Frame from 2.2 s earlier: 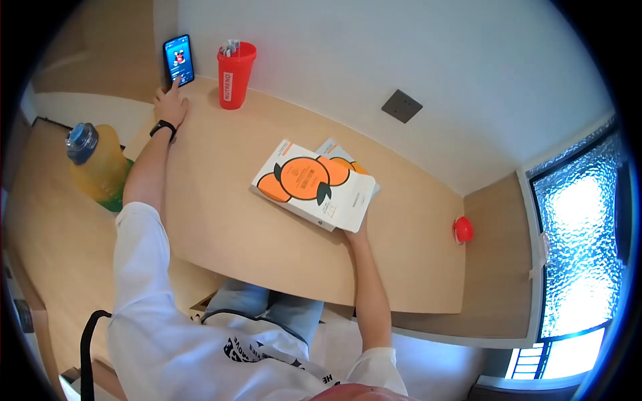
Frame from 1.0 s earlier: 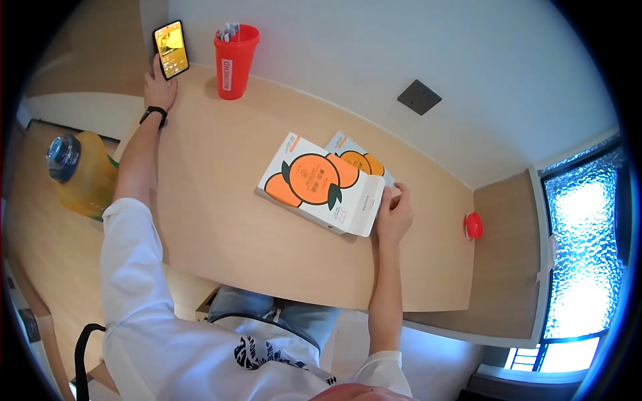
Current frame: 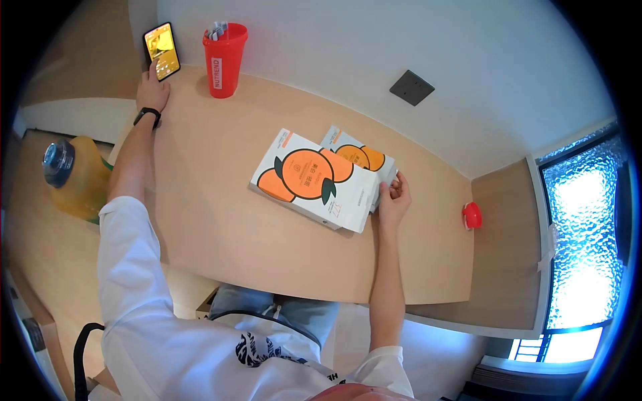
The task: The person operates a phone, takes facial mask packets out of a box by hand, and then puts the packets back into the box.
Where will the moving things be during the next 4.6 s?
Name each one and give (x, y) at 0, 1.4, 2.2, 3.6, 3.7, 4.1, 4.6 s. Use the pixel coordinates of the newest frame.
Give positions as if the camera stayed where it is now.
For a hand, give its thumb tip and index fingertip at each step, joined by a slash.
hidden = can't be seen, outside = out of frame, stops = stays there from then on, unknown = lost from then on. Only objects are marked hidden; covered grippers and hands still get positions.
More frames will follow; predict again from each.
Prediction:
orange-print mask packet: (359, 157) (361, 161) (361, 161) (431, 191) (414, 220) (380, 243) (379, 218)
left hand: (163, 80)/(155, 57) (163, 79)/(162, 70) (164, 79)/(164, 72) (175, 72)/(169, 56) (174, 73)/(167, 57) (175, 73)/(167, 58) (166, 76)/(155, 57)
right hand: (383, 184)/(395, 171) (387, 182)/(394, 173) (385, 182)/(393, 173) (441, 213)/(443, 207) (433, 233)/(436, 226) (401, 253)/(401, 247) (386, 222)/(379, 215)

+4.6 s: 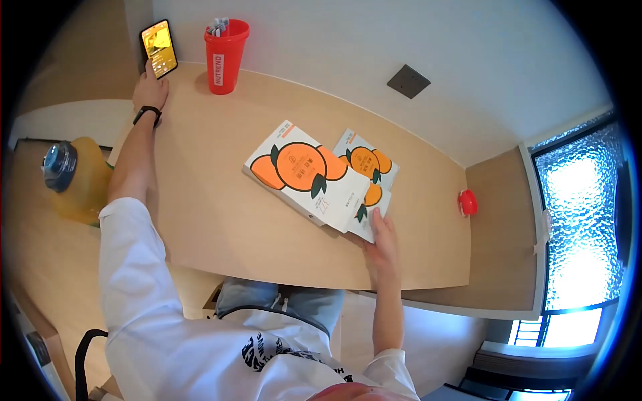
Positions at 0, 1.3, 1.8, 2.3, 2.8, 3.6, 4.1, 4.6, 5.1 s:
orange-print mask packet: (365, 160) (376, 169) (375, 167) (378, 172) (381, 182) (370, 183) (370, 175) hidden hidden
left hand: (162, 78)/(150, 59) (167, 80)/(157, 54) (169, 79)/(156, 54) (168, 78)/(150, 57) (168, 79)/(156, 56) (169, 78)/(160, 57) (171, 78)/(162, 56) (168, 78)/(156, 56) (176, 50)/(135, 55)
right hand: (375, 209)/(368, 203) (392, 174)/(408, 168) (377, 182)/(404, 166) (395, 179)/(399, 173) (399, 183)/(395, 180) (378, 175)/(372, 172) (349, 184)/(361, 168) (349, 176)/(353, 162) (349, 175)/(352, 167)

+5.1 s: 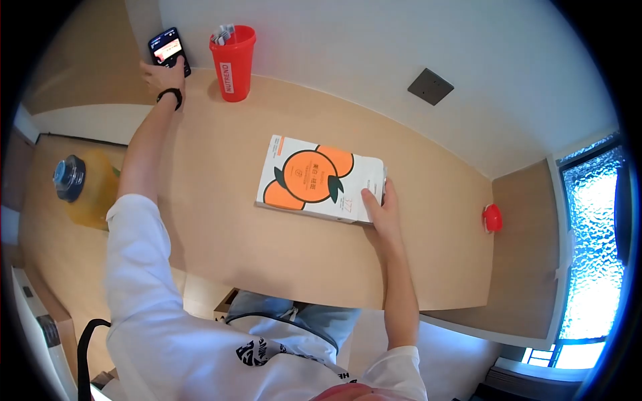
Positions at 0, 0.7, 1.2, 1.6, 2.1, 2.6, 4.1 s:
white mask box with orange print: (317, 179) (316, 181) (317, 182) (318, 179) (319, 165) (305, 174) (329, 191)
left hand: (182, 57)/(141, 64) (185, 43)/(141, 64) (184, 41)/(141, 63) (181, 71)/(155, 87) (255, 150)/(279, 139) (278, 170)/(276, 148) (299, 177)/(300, 155)
right hand: (365, 191)/(370, 181) (368, 189)/(372, 179) (368, 189)/(372, 178) (365, 195)/(372, 178) (380, 201)/(380, 188) (356, 216)/(354, 196) (379, 189)/(368, 181)

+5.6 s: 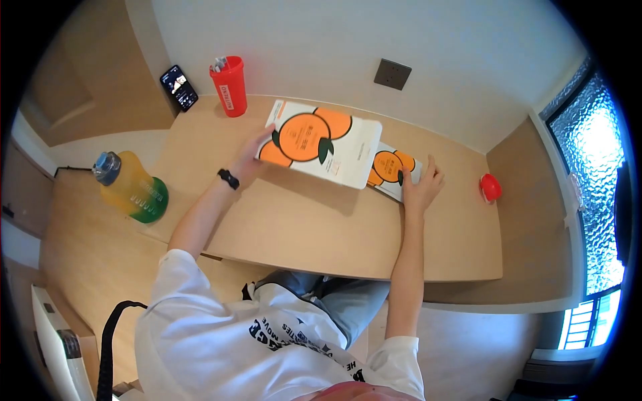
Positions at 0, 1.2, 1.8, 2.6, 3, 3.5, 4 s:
white mask box with orange print: (316, 142) (298, 181) (293, 176) (292, 177) (290, 171) (290, 162) (292, 173)
stack of orange-print mask packets: (392, 170) (373, 158) (376, 156) (376, 156) (378, 155) (367, 150) (364, 142)
orange-print mask packet: hidden (384, 160) (362, 163) (343, 163) (346, 158) hidden hidden
left hand: (273, 127)/(283, 125) (338, 168)/(332, 162) (335, 159)/(330, 154) (334, 169)/(331, 161) (329, 153)/(328, 145) (320, 137)/(321, 131) (332, 166)/(331, 160)
right hand: (410, 164)/(427, 161) (375, 182)/(390, 157) (374, 183)/(358, 155) (337, 201)/(328, 180) (372, 184)/(386, 158) (377, 172)/(386, 158) (387, 180)/(381, 155)

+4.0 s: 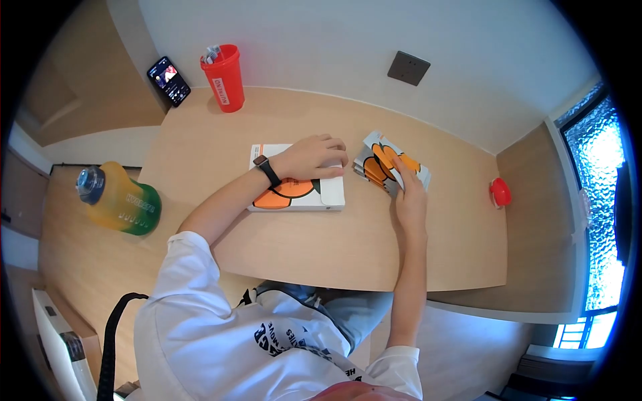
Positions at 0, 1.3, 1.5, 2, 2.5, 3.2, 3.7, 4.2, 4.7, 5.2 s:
white mask box with orange print: (297, 180) (295, 178) (296, 179) (297, 181) (296, 178) (302, 186) (302, 184) (302, 185) (306, 187) (322, 204)
orange-print mask packet: (394, 159) (360, 169) (350, 166) hidden hidden hidden hidden hidden hidden hidden
orange-print mask packet: hidden hidden hidden (389, 163) (363, 169) (354, 196) hidden hidden hidden hidden
orange-print mask packet: hidden hidden hidden hidden hidden (379, 168) (386, 162) (372, 169) (377, 183) (369, 204)
left hand: (343, 174)/(340, 165) (340, 166)/(335, 155) (340, 170)/(337, 159) (341, 171)/(338, 160) (339, 161)/(333, 151) (346, 183)/(344, 172) (347, 170)/(340, 159) (345, 165)/(341, 158) (346, 171)/(346, 157) (360, 203)/(362, 182)
right hand: (400, 187)/(395, 160) (367, 194)/(368, 170) (351, 204)/(349, 182) (384, 187)/(400, 165) (365, 195)/(361, 173) (367, 204)/(372, 175) (393, 182)/(404, 165) (384, 188)/(382, 175) (380, 190)/(393, 170) (377, 187)/(386, 168)

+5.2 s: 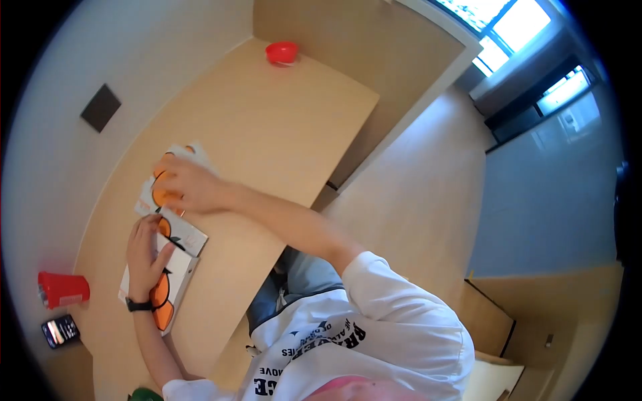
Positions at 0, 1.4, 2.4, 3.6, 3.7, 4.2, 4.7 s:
white mask box with orange print: (160, 283) (147, 283) stops
stack of orange-print mask packets: (179, 170) (169, 178) (178, 175) (165, 216) (166, 218) (167, 216) (159, 225)
left hand: (173, 245)/(158, 228) (151, 238)/(142, 232) (157, 240)/(144, 229) (156, 238)/(142, 230) (157, 238)/(143, 230) (157, 239)/(143, 234) (156, 241)/(144, 236)
right hand: (171, 212)/(158, 195) (197, 171)/(174, 162) (176, 214)/(152, 189) (187, 248)/(165, 237) (186, 244)/(163, 230) (178, 204)/(172, 191) (167, 223)/(154, 218)

